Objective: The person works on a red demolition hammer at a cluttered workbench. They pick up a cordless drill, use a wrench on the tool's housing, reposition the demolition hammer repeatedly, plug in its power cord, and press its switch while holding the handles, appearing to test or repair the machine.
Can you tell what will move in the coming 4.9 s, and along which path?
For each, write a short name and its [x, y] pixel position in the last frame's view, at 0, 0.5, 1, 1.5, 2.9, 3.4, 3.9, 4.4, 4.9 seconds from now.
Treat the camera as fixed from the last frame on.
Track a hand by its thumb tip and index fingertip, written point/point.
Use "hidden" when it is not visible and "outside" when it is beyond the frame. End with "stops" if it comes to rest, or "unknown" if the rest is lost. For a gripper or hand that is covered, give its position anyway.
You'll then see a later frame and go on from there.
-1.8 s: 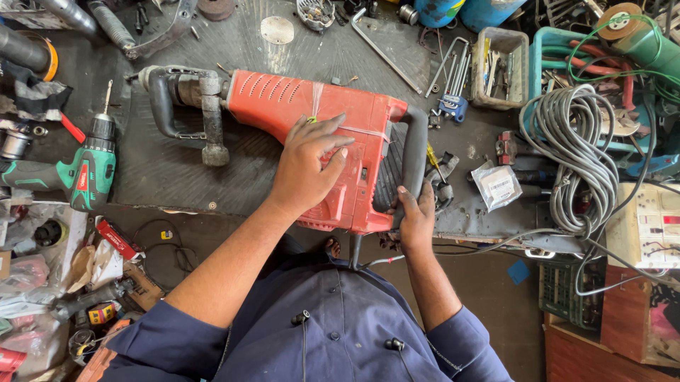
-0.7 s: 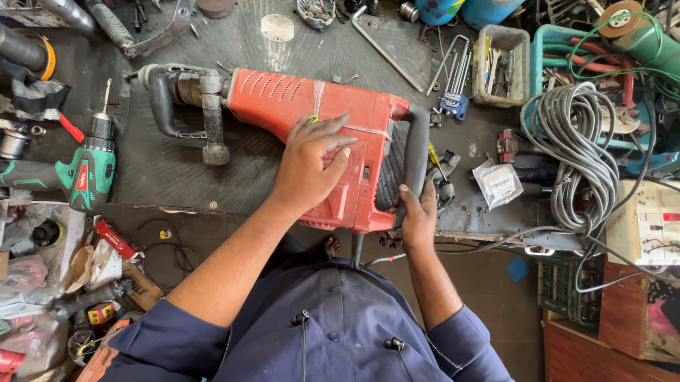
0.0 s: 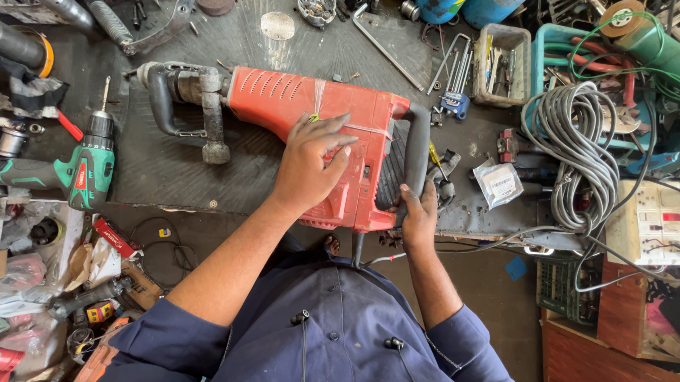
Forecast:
left hand: [347, 152]/[352, 140] [347, 151]/[352, 139] [347, 151]/[352, 139] [347, 151]/[352, 139] [347, 151]/[352, 139] [347, 152]/[353, 140] [363, 163]/[363, 154] [377, 190]/[356, 187] [380, 192]/[359, 179]

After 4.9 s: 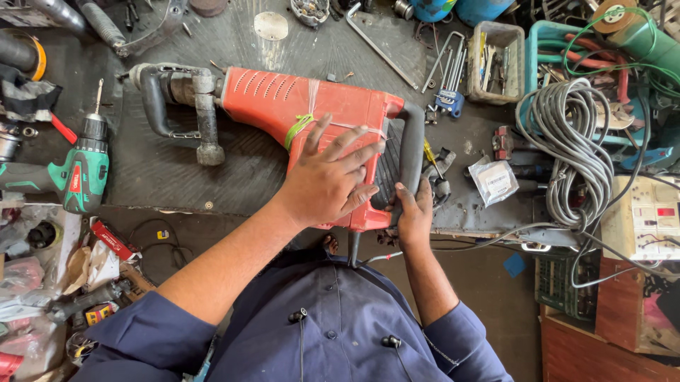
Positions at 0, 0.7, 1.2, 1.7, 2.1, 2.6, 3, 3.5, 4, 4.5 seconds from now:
left hand: [375, 191]/[354, 179] [371, 195]/[353, 181] [372, 186]/[372, 159] [339, 159]/[339, 124] [332, 164]/[336, 122] [333, 166]/[337, 127] [334, 168]/[339, 129] stops
right hand: [400, 184]/[404, 176] [398, 179]/[406, 169] [383, 176]/[398, 147] [367, 166]/[384, 149] [374, 180]/[386, 167] [374, 173]/[386, 164] [375, 181]/[392, 167] [371, 171]/[385, 158] [373, 169]/[382, 174] [367, 167]/[381, 160]

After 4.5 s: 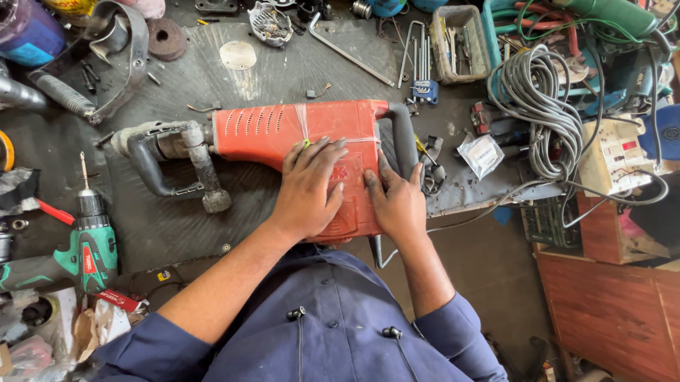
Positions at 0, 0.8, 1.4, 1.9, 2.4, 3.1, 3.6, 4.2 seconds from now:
left hand: [340, 187]/[343, 150] [337, 178]/[343, 149] [346, 181]/[349, 158] [348, 184]/[353, 167] stops
right hand: [369, 174]/[378, 163] [366, 186]/[383, 143] [366, 177]/[378, 145] stops

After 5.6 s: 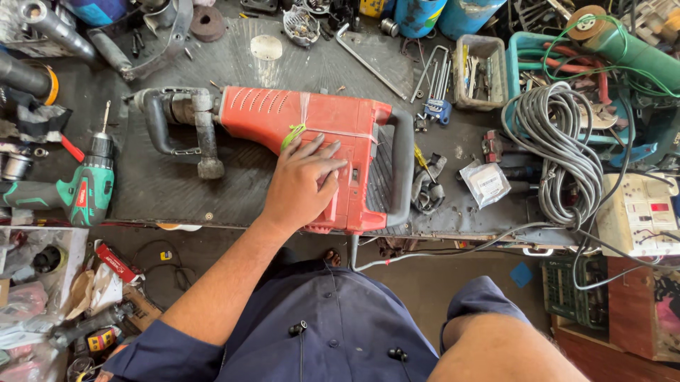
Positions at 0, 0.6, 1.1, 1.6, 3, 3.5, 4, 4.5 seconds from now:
red demolition hammer: [303, 138] [303, 138] [303, 138] [303, 138] [297, 108] [296, 102] [290, 104] [284, 113]
left hand: [335, 176]/[341, 164] [349, 194]/[351, 178] [350, 189]/[351, 175] [349, 185]/[352, 172] [249, 45]/[325, 73] [253, 34]/[326, 66] [256, 54]/[322, 78] [254, 87]/[316, 93]

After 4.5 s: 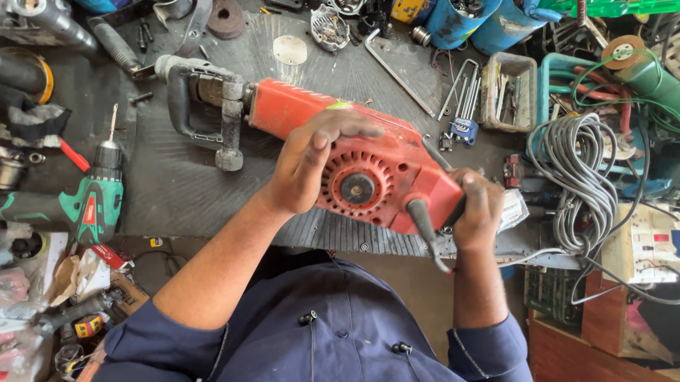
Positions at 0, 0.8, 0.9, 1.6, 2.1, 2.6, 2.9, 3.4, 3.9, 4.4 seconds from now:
red demolition hammer: [327, 146] [332, 167] stops
left hand: [317, 139]/[368, 133] [354, 224]/[343, 176] [375, 229]/[365, 180] [386, 239]/[382, 202] [380, 236]/[380, 213] [356, 197]/[357, 174] [337, 195]/[351, 180] stops
right hand: [471, 177]/[448, 191] [408, 247]/[405, 246] stops

